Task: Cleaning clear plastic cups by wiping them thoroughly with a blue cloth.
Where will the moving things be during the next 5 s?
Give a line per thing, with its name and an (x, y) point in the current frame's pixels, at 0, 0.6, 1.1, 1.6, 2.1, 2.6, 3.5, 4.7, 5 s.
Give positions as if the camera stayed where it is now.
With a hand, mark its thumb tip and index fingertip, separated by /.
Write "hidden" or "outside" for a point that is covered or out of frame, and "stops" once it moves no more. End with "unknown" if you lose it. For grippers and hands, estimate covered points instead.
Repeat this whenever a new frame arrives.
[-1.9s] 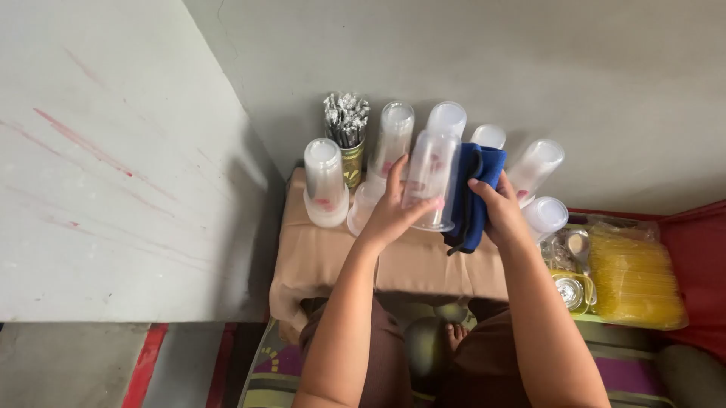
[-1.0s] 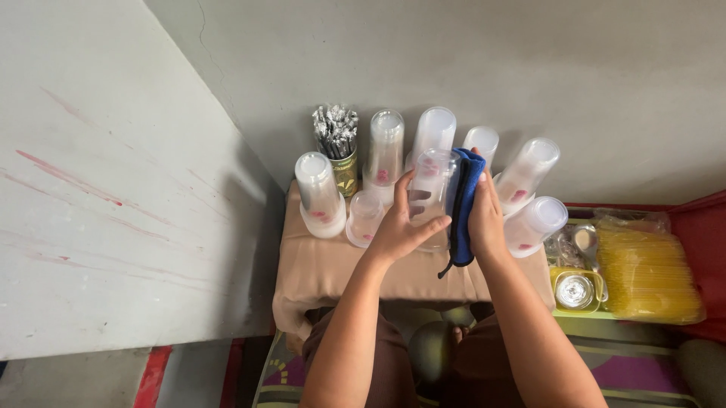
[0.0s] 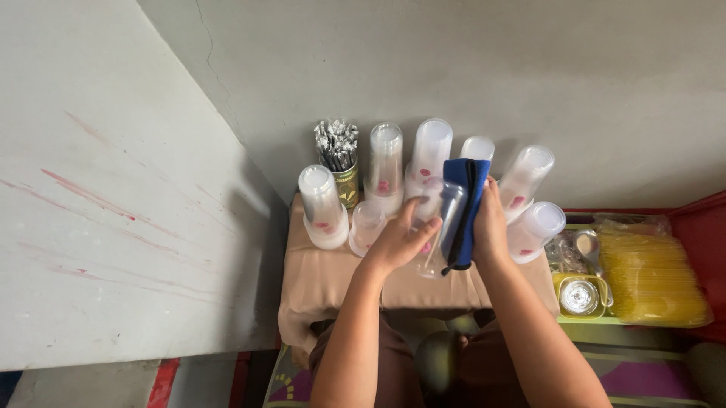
clear plastic cup: (437, 227) (429, 231) (433, 225) (436, 218) (421, 207) (411, 209) stops
blue cloth with black trim: (464, 211) (447, 198) (452, 201) (464, 204) (452, 200) (440, 201) stops
left hand: (441, 221)/(427, 201) (445, 237)/(421, 201) (447, 238)/(422, 197) (445, 221)/(425, 192) (424, 205)/(406, 187) (424, 211)/(403, 189) (423, 208)/(409, 191) (429, 209)/(404, 192) (428, 207)/(403, 192)
right hand: (487, 183)/(475, 175) (458, 191)/(444, 176) (467, 185)/(452, 175) (494, 181)/(474, 167) (449, 196)/(469, 164) (439, 202)/(453, 164) (445, 209)/(461, 169) (460, 194)/(458, 162) (450, 198)/(455, 164)

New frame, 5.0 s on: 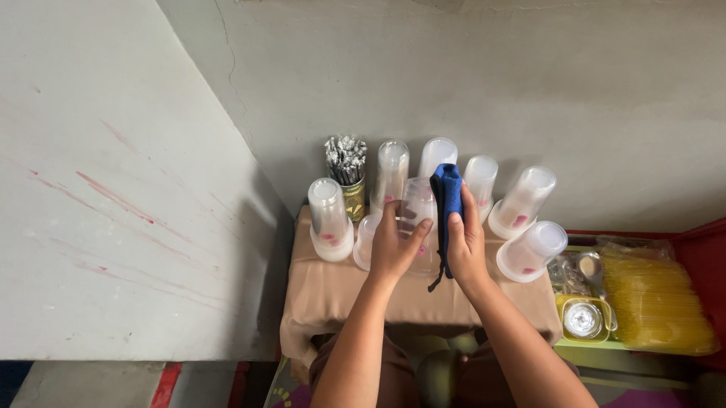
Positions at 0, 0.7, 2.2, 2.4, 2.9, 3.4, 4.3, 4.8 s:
clear plastic cup: (417, 223) (416, 228) (433, 236) (433, 236) (431, 227) (424, 225) (420, 223) (426, 227)
left hand: (433, 221)/(409, 207) (415, 218)/(407, 205) (451, 254)/(424, 205) (440, 247)/(411, 205) (439, 234)/(407, 199) (445, 233)/(416, 200) (433, 224)/(415, 201) (443, 228)/(415, 200)
right hand: (454, 213)/(459, 181) (440, 220)/(450, 188) (446, 227)/(465, 181) (455, 228)/(467, 183) (446, 224)/(468, 178) (442, 227)/(465, 187) (447, 225)/(458, 191) (468, 210)/(464, 182)

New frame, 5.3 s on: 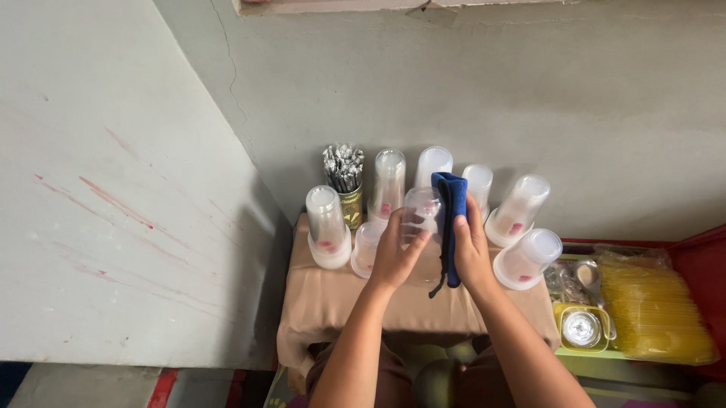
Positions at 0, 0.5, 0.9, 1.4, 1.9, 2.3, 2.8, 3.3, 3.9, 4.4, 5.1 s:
clear plastic cup: (422, 233) (412, 227) (420, 234) (418, 235) (424, 236) (416, 229) (422, 236) (420, 234) (399, 213) (425, 217) (435, 223)
blue cloth with black trim: (450, 226) (441, 224) (449, 226) (447, 227) (450, 228) (445, 223) (452, 230) (448, 228) (456, 236) stops
left hand: (431, 233)/(415, 211) (429, 229)/(403, 213) (428, 231)/(417, 214) (435, 239)/(410, 215) (425, 232)/(411, 211) (409, 218)/(406, 201) (433, 229)/(414, 204) (433, 229)/(412, 202) (417, 221)/(374, 189) (446, 244)/(406, 194) (461, 255)/(420, 199)
right hand: (459, 218)/(460, 188) (438, 230)/(451, 196) (454, 216)/(457, 188) (450, 221)/(456, 191) (462, 213)/(454, 191) (443, 221)/(455, 188) (462, 215)/(461, 192) (445, 220)/(461, 188) (457, 222)/(465, 199) (468, 212)/(452, 220) (474, 211)/(462, 212)

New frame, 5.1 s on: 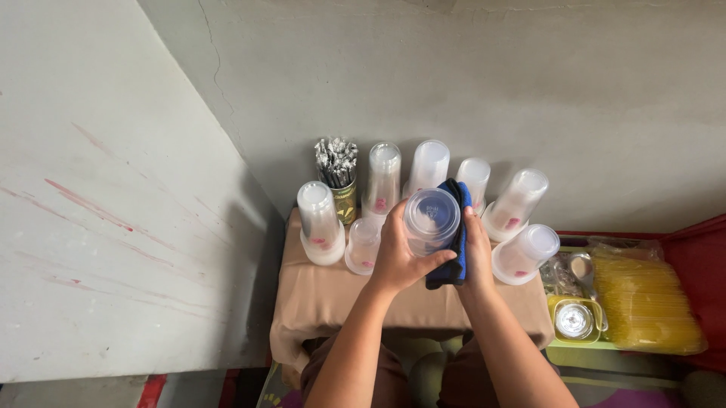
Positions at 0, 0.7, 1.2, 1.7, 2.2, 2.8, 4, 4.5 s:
clear plastic cup: (431, 223) (427, 212) (405, 204) (419, 218) (413, 215) (406, 207) (408, 195) (397, 198)
blue cloth with black trim: (451, 240) (459, 237) (447, 238) (475, 227) (458, 213) (447, 224) (449, 235) (425, 253)
left hand: (459, 257)/(416, 197) (459, 252)/(416, 195) (425, 229)/(407, 209) (439, 237)/(415, 224) (446, 239)/(409, 216) (422, 227)/(406, 211) (440, 223)/(390, 189) (424, 224)/(386, 200)
right hand: (471, 209)/(459, 210) (477, 219)/(477, 202) (452, 244)/(469, 211) (507, 231)/(501, 200) (479, 217)/(478, 202) (449, 225)/(468, 204) (457, 233)/(461, 212) (431, 272)/(425, 227)

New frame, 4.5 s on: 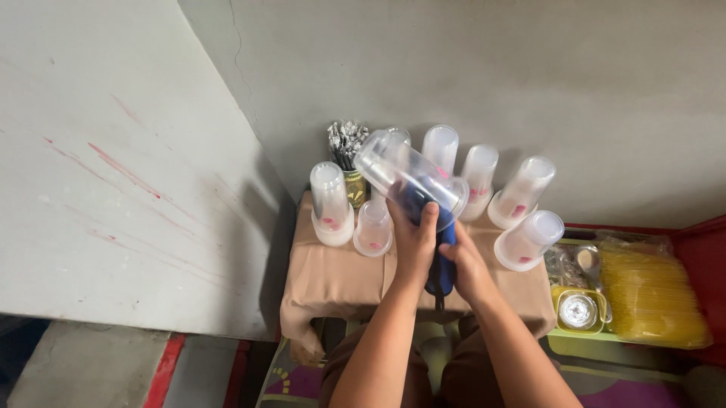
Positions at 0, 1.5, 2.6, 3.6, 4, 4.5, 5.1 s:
clear plastic cup: (411, 179) (445, 188) (433, 208) (445, 199) (428, 214) stops
blue cloth with black trim: (436, 235) (433, 196) (416, 201) (440, 210) (411, 210) (423, 224) (413, 214)
left hand: (436, 205)/(399, 182) (449, 208)/(437, 188) (432, 192)/(412, 184) (422, 196)/(402, 184) (435, 199)/(403, 180) (420, 193)/(413, 175) (423, 208)/(402, 178)
right hand: (441, 252)/(437, 210) (433, 224)/(437, 186) (419, 231)/(430, 179) (434, 221)/(453, 164) (426, 243)/(419, 194) (426, 222)/(431, 194) (423, 241)/(423, 198)

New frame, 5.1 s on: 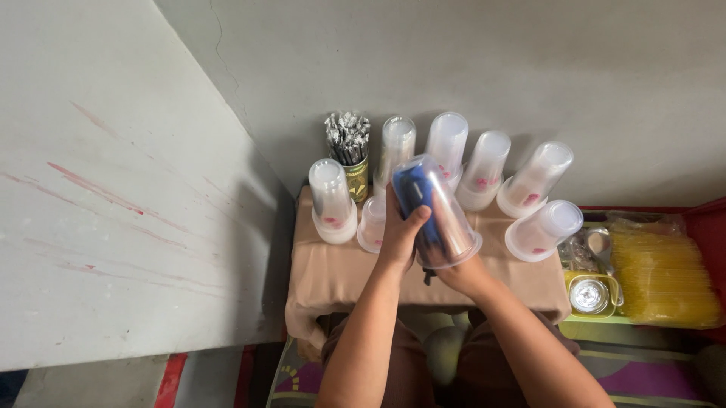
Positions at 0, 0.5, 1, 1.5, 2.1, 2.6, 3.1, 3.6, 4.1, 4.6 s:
clear plastic cup: (434, 212) (438, 212) (439, 210) (426, 216) (429, 219) (433, 215) (431, 218) (444, 205) (395, 189) (362, 197)
blue cloth with black trim: (421, 214) (433, 223) (428, 215) (410, 210) (413, 219) (426, 224) (414, 216) (433, 212) (419, 233) (430, 235)
left hand: (431, 206)/(405, 172) (430, 195)/(427, 179) (423, 196)/(408, 173) (422, 193)/(390, 173) (422, 192)/(408, 171) (405, 186)/(399, 173) (425, 183)/(408, 169) (449, 194)/(409, 167) (423, 193)/(352, 166) (388, 199)/(310, 200)
right hand: (432, 242)/(431, 197) (450, 234)/(446, 196) (442, 242)/(435, 224) (419, 240)/(419, 203) (428, 250)/(424, 204) (441, 241)/(431, 183) (420, 239)/(429, 192) (445, 220)/(452, 177) (448, 255)/(431, 194) (456, 250)/(433, 193)

